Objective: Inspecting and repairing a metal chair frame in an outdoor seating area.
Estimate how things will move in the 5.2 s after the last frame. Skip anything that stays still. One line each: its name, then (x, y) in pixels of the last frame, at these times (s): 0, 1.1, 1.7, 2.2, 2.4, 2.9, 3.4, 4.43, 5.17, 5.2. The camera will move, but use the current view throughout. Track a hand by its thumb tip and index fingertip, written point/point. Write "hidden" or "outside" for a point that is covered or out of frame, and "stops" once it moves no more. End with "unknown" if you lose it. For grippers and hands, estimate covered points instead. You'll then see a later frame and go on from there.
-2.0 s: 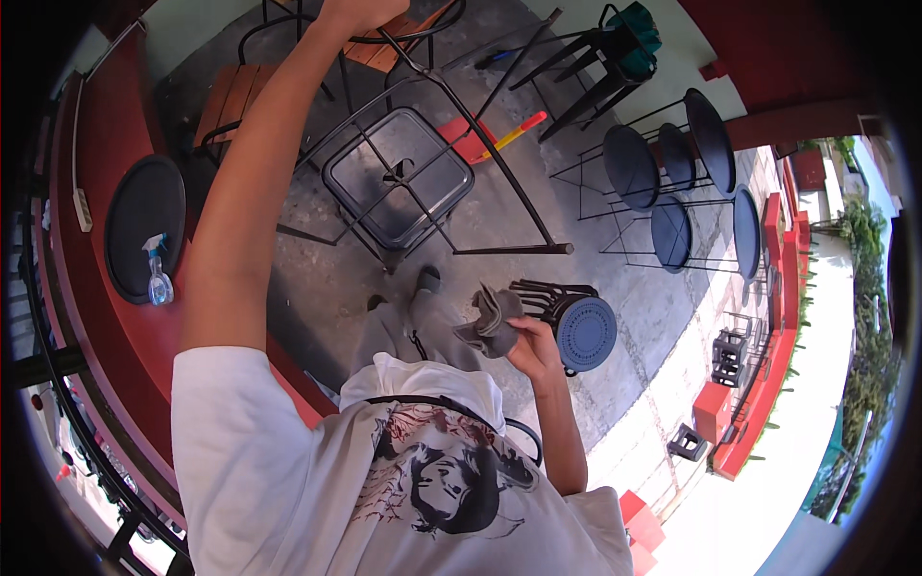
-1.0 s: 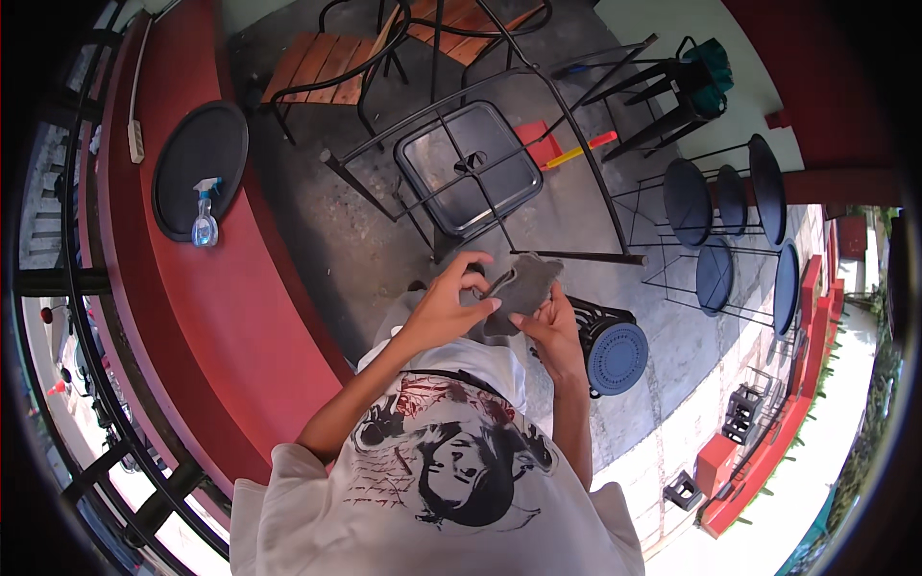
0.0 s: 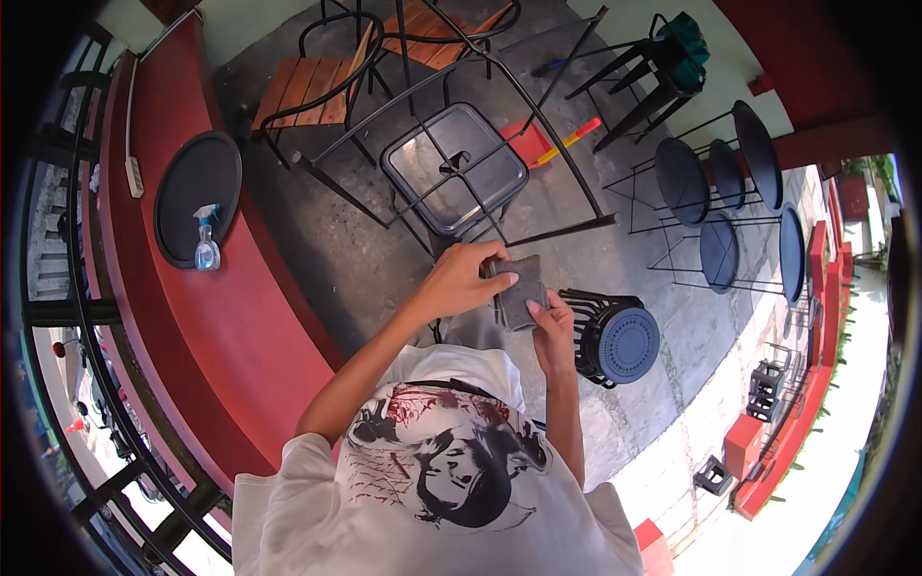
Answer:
black metal tube frame: (458, 137) (448, 133) (447, 138) (446, 137) (439, 134) (420, 149) (424, 166) (428, 131) (438, 131) (437, 132)
gray cleaning cloth: (519, 291) (563, 231) (529, 245) (488, 256) (484, 256) (500, 271) (503, 257) (509, 72) (497, 88) (495, 89)
left hand: (511, 277)/(503, 264) (537, 216)/(550, 200) (502, 11)/(468, 9) (491, 19)/(473, 24) (474, 15)/(458, 15) (456, 5)/outside (448, 8)/outside (411, 28)/(390, 31) (419, 16)/(400, 24) (419, 16)/(399, 24)
right hand: (530, 305)/(525, 287) (556, 240)/(566, 199) (505, 231)/(519, 249) (477, 250)/(485, 255) (480, 261)/(483, 253) (501, 264)/(500, 265) (503, 258)/(501, 261) (539, 84)/(497, 52) (527, 98)/(468, 64) (526, 96)/(463, 63)

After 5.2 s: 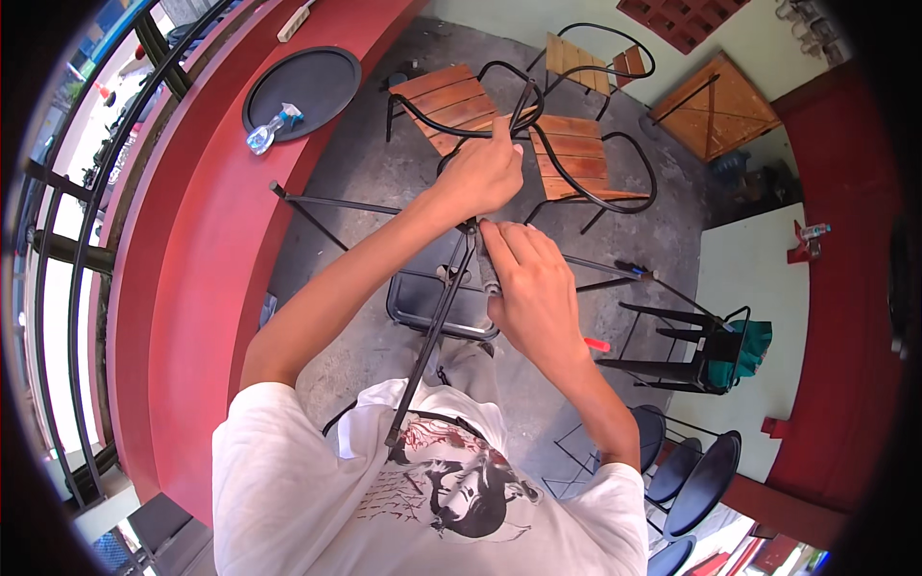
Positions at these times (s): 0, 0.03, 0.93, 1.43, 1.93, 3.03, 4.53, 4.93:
black metal tube frame: (464, 242) (462, 242) (465, 244) (462, 246) (462, 246) (456, 243) (486, 257) (483, 259)
gray cleaning cloth: (488, 266) (487, 265) (528, 261) (597, 268) (575, 344) (651, 281) (524, 316) (499, 309)
left hand: (516, 146)/(500, 138) (516, 146)/(499, 137) (505, 161)/(497, 136) (500, 161)/(494, 145) (503, 166)/(493, 149) (490, 160)/(491, 141) (480, 173)/(486, 163) (467, 165)/(473, 161)
right hand: (508, 296)/(484, 226) (508, 294)/(484, 222) (530, 258)/(543, 252) (614, 283)/(604, 249) (578, 363)/(587, 322) (663, 292)/(670, 257) (520, 320)/(523, 298) (498, 308)/(500, 299)

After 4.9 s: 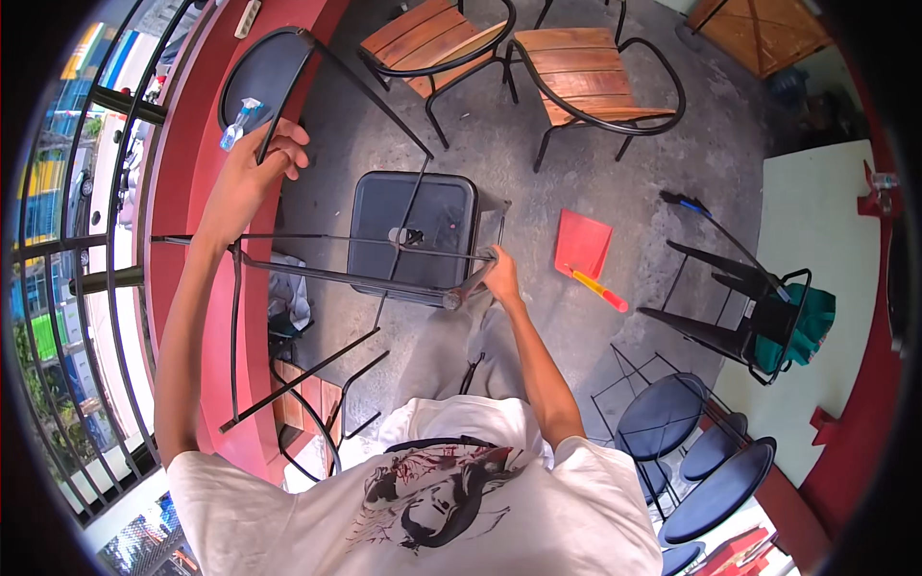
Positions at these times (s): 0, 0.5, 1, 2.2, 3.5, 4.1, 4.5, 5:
black metal tube frame: (339, 248) (316, 251) (332, 236) (340, 263) (323, 254) (315, 233) (309, 229) (291, 234)
gray cleaning cloth: (487, 262) (528, 268) (344, 32) (347, 107) (336, 75) (428, 90) (415, 76) (418, 127)
left hand: (283, 154)/(302, 140) (291, 123)/(304, 124) (207, 157)/(204, 146) (222, 184)/(219, 187) (227, 172)/(228, 170) (346, 92)/(360, 107) (354, 93)/(371, 117) (355, 92)/(335, 152)
right hand: (485, 261)/(487, 250) (517, 263)/(521, 267) (367, 68)/(323, 26) (366, 125)/(344, 120) (293, 99)/(325, 84) (444, 50)/(409, 65) (428, 89)/(406, 64) (386, 153)/(400, 141)

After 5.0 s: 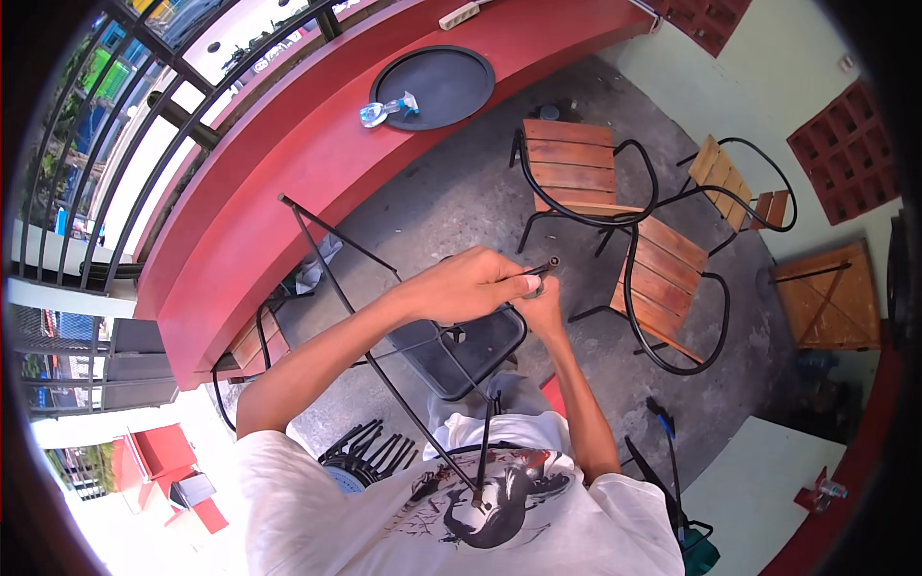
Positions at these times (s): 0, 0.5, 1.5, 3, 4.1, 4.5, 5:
black metal tube frame: (418, 328) (420, 322) (457, 329) (328, 287) (484, 334) (487, 354) (412, 325)
gray cleaning cloth: (536, 285) (527, 294) (516, 305) (615, 454) (341, 494) (349, 461) (323, 457)
left hand: (536, 278)/(488, 296) (538, 294)/(494, 313) (526, 282)/(483, 305) (204, 146)/(208, 193) (448, 280)/(448, 299) (448, 303)/(459, 320) (387, 242)/(392, 218)
right hand: (502, 284)/(516, 282) (529, 306)/(542, 292) (508, 308)/(515, 298) (576, 476)/(599, 446) (345, 511)/(350, 492) (347, 476)/(353, 457) (310, 464)/(331, 453)

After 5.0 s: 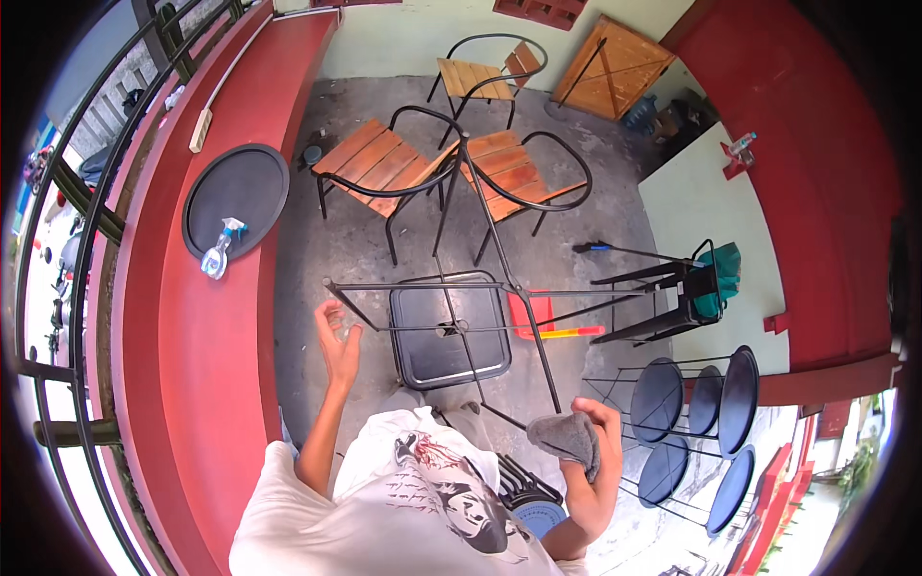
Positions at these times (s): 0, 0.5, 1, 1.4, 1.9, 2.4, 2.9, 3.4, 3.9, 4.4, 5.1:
black metal tube frame: (487, 300) (476, 314) (474, 334) (491, 343) (504, 334) (494, 337) (501, 355) (517, 345) (503, 347) (489, 339) (474, 320)
gray cleaning cloth: (566, 439) (549, 329) (528, 305) (577, 308) (447, 357) (479, 342) (416, 345) (372, 350) (428, 367) (387, 355) (366, 328)
left hand: (352, 321)/(335, 302) (361, 318)/(366, 327) (391, 340)/(392, 336) (409, 355)/(409, 355) (422, 356)/(406, 365) (410, 347)/(391, 360) (416, 359)/(413, 348) (421, 369)/(437, 334) (426, 356)/(420, 351) (491, 339)/(516, 296) (446, 318)/(479, 276)
right hand: (569, 457)/(566, 428) (537, 336)/(550, 314) (518, 313)/(543, 315) (574, 317)/(583, 303) (453, 370)/(449, 336) (485, 361)/(486, 337) (383, 396)/(392, 344) (360, 341)/(382, 319) (405, 365)/(412, 336) (365, 347)/(396, 319) (351, 320)/(357, 322)

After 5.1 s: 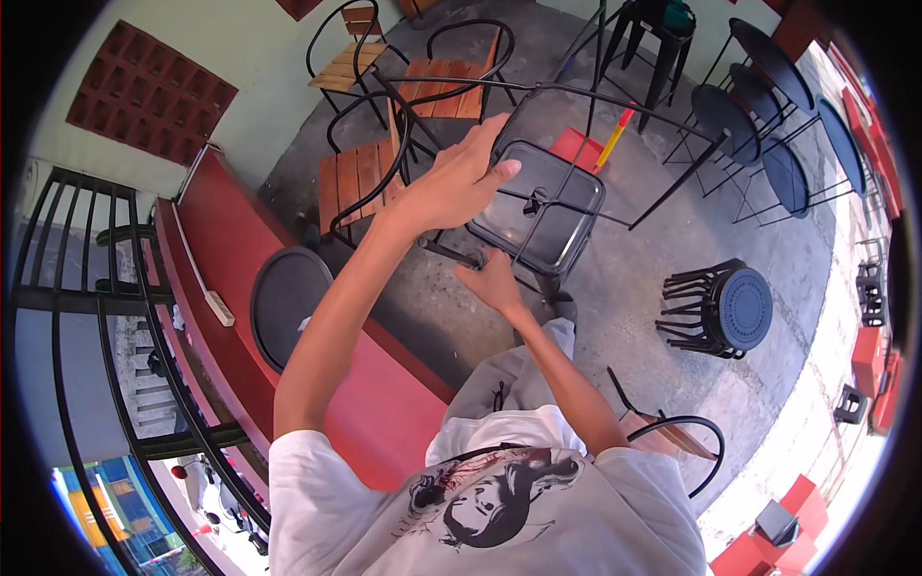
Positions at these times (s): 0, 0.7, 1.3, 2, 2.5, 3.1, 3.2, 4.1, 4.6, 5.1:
black metal tube frame: (536, 156) (554, 149) (554, 132) (562, 133) (569, 136) (545, 136) (545, 135) (551, 141) (553, 145) (572, 138)
gray cleaning cloth: (474, 261) (493, 274) (493, 281) (596, 101) (597, 113) (565, 106) (583, 112) (748, 214) (669, 218) (609, 269)
left hand: (513, 161)/(500, 115) (512, 160)/(508, 122) (515, 161)/(506, 126) (522, 192)/(539, 143) (531, 200)/(552, 146) (508, 191)/(529, 143) (511, 191)/(531, 144) (517, 171)/(518, 128) (550, 93)/(526, 73) (538, 103)/(532, 82)
right hand: (457, 266)/(463, 265) (486, 283)/(489, 277) (482, 283)/(487, 278) (595, 138)/(595, 85) (609, 134)/(614, 105) (578, 134)/(586, 105) (601, 150)/(606, 124) (742, 227)/(741, 187) (644, 237)/(646, 231) (611, 288)/(610, 283)

